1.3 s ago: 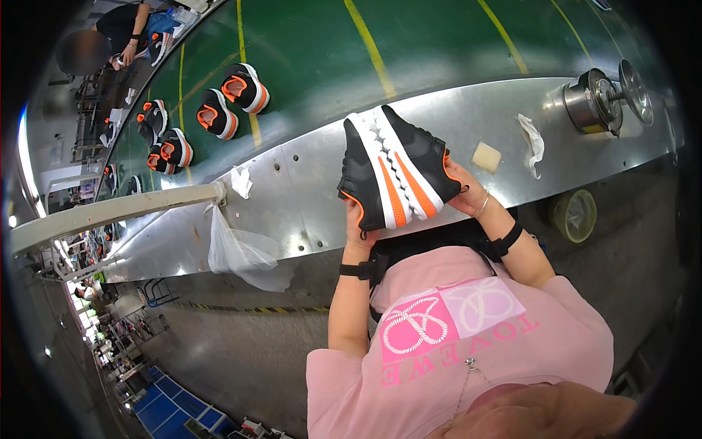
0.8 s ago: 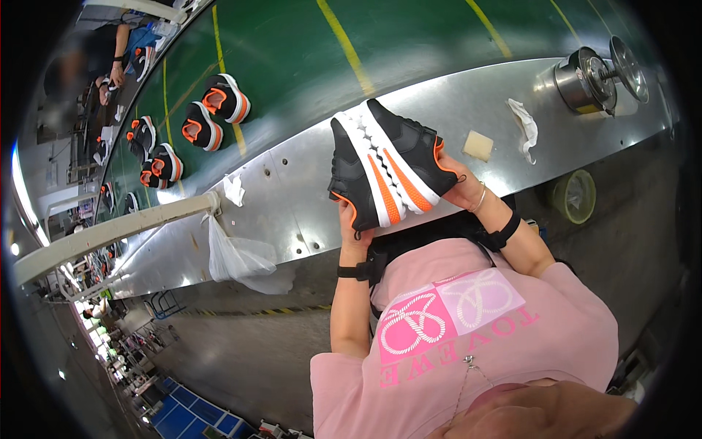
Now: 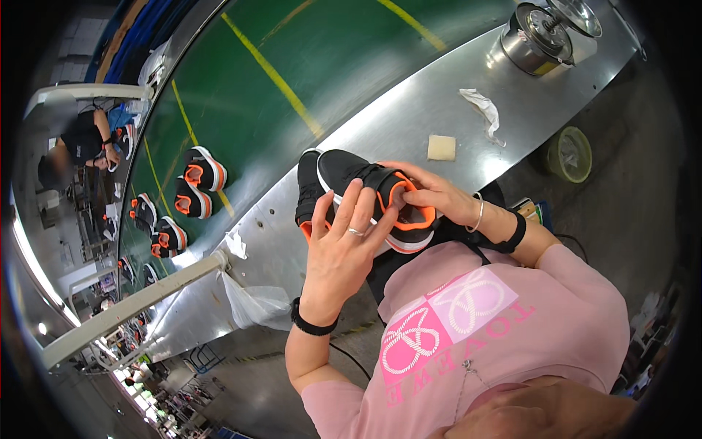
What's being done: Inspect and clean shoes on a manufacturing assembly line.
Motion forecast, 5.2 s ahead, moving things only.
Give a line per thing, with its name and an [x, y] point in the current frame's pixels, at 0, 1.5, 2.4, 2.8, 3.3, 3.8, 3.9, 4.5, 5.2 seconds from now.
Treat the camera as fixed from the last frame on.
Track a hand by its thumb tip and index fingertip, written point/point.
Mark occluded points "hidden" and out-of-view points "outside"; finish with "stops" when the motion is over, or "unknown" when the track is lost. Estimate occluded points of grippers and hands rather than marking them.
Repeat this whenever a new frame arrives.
black and orange sneaker: [373, 195] [413, 210] [414, 199] [412, 197] [411, 196] [414, 193] [416, 192] [418, 194] [423, 187]
left hand: [367, 234]/[393, 212] [418, 202]/[399, 208] [429, 201]/[413, 203] [429, 200]/[414, 201] [428, 201]/[415, 199] [434, 200]/[421, 197] [437, 199]/[423, 196] [445, 202]/[435, 199] [446, 200]/[434, 198]
right hand: [405, 196]/[379, 166] [413, 171]/[408, 161] [420, 166]/[414, 162] [424, 167]/[417, 164] [424, 166]/[418, 163] [414, 158]/[411, 160] [409, 159]/[407, 164] [416, 163]/[417, 166] [428, 162]/[420, 162]

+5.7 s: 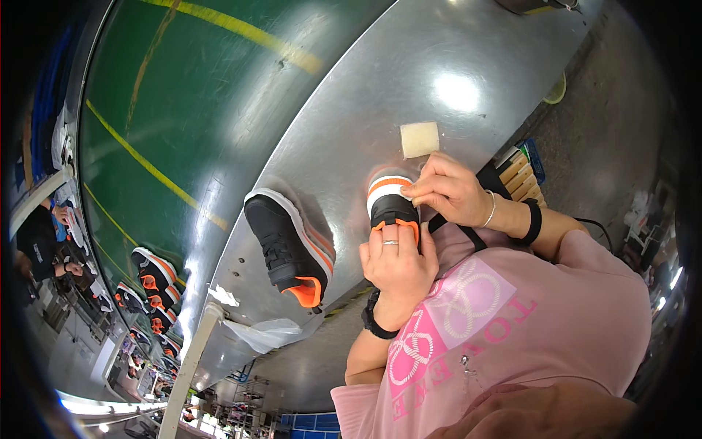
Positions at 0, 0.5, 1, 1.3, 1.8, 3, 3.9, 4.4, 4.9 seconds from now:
black and orange sneaker: [288, 247] [288, 247] [288, 247] [288, 247] [288, 247] [282, 228] [134, 187] [143, 192] [143, 192]
black and orange sneaker: [395, 217] [400, 229] [403, 228] [398, 229] [392, 234] [335, 215] [158, 161] stops
white cleaning cloth: hidden [426, 198] [439, 181] [454, 149] [472, 91] [470, 80] stops
left hand: [424, 225]/[409, 231] [413, 223]/[393, 233] [410, 222]/[391, 236] [404, 237]/[386, 246] [415, 264]/[400, 260] [331, 259]/[289, 262] [160, 195]/[134, 191] [287, 224]/[248, 225] [306, 244]/[290, 242]
right hand: [417, 197]/[407, 191] [427, 191]/[415, 191] [435, 156]/[413, 164] [452, 121]/[433, 122] [484, 73]/[471, 60] [410, 176]/[394, 179] [391, 171]/[379, 173] [389, 158]/[376, 162] [379, 142]/[369, 144]

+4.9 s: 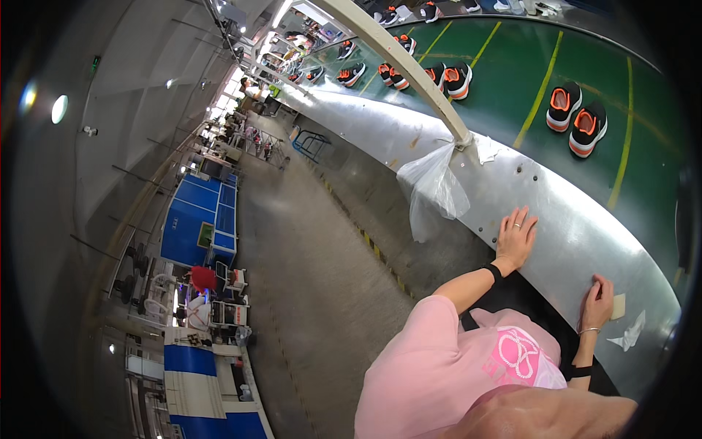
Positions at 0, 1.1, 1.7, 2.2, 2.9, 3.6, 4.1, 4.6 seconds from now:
left hand: [533, 232]/[534, 219] [523, 248]/[530, 235] [371, 312]/[372, 310] [355, 281]/[357, 278] [327, 311]/[329, 311] [281, 257]/[284, 258] [272, 250]/[274, 251] [257, 220]/[258, 221]
right hand: [600, 284]/[598, 278] [596, 296]/[599, 299] [583, 311]/[587, 309] [488, 283]/[491, 284] [340, 220]/[344, 222] [331, 204]/[335, 203] [302, 200]/[304, 201] [295, 192]/[298, 192]

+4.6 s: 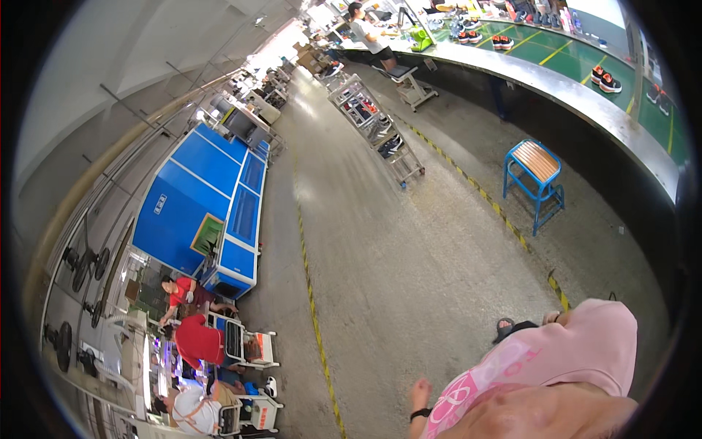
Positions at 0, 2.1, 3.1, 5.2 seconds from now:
black and orange sneaker: hidden [323, 68] [328, 65] [292, 89]
black and orange sneaker: hidden [330, 67] [333, 68] [299, 103]
left hand: [422, 378]/[422, 376] [307, 179]/[308, 180] [336, 68]/[335, 62] [298, 102]/[305, 97]
right hand: [542, 329]/[543, 325] [370, 182]/[372, 184] [363, 170]/[364, 172] [346, 207]/[344, 208]

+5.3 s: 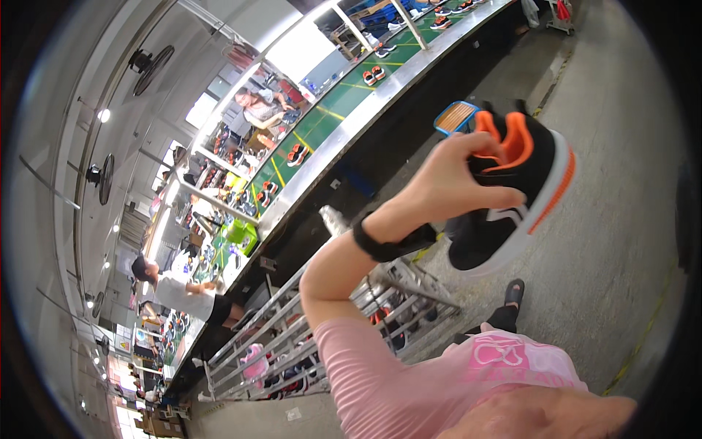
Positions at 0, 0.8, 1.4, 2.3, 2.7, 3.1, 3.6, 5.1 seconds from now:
black and orange sneaker: [483, 137] [525, 144] [512, 153] [540, 76] [532, 38] [540, 22] [538, 24] outside
black and orange sneaker: [518, 195] [537, 165] [521, 159] [548, 83] [541, 46] [547, 29] [543, 28] outside
left hand: [513, 202]/[495, 168] [533, 178]/[526, 167] [528, 166]/[515, 171] [550, 89]/[542, 91] [543, 49]/[535, 51] [548, 33]/[542, 32] [544, 31]/[540, 34] outside
right hand: [546, 333]/[545, 338] [619, 272]/[617, 277] [614, 163]/[612, 166] [611, 87]/[611, 88] [602, 72]/[602, 73] [599, 54]/[599, 55] [587, 37]/[587, 38] [546, 0]/[546, 1]

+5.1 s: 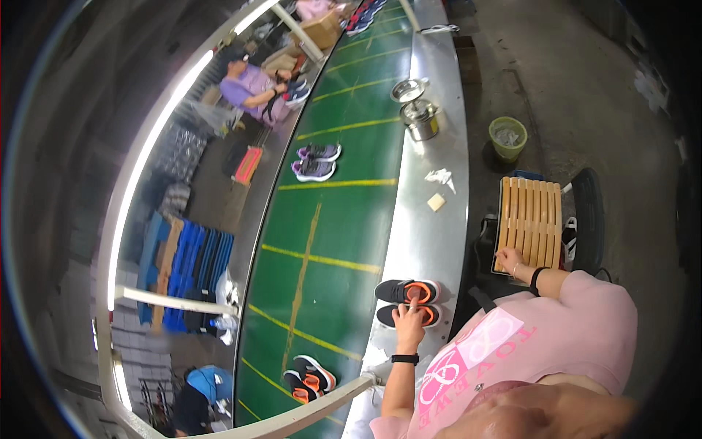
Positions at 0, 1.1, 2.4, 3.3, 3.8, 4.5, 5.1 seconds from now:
black and orange sneaker: [407, 316] [405, 269] [471, 272] [474, 268] [472, 271] [471, 269] [463, 269]
black and orange sneaker: [407, 292] [413, 249] [461, 237] [462, 232] stops
left hand: [416, 323]/[422, 315] [432, 272]/[434, 264] [480, 280]/[473, 270] [489, 273]/[477, 269] [483, 277]/[477, 272] [488, 270]/[476, 268] [479, 276]/[464, 275]
right hand: [501, 255]/[499, 255] [435, 240]/[423, 238] [466, 221]/[462, 236] [475, 216]/[464, 229] [475, 215]/[462, 226] stops

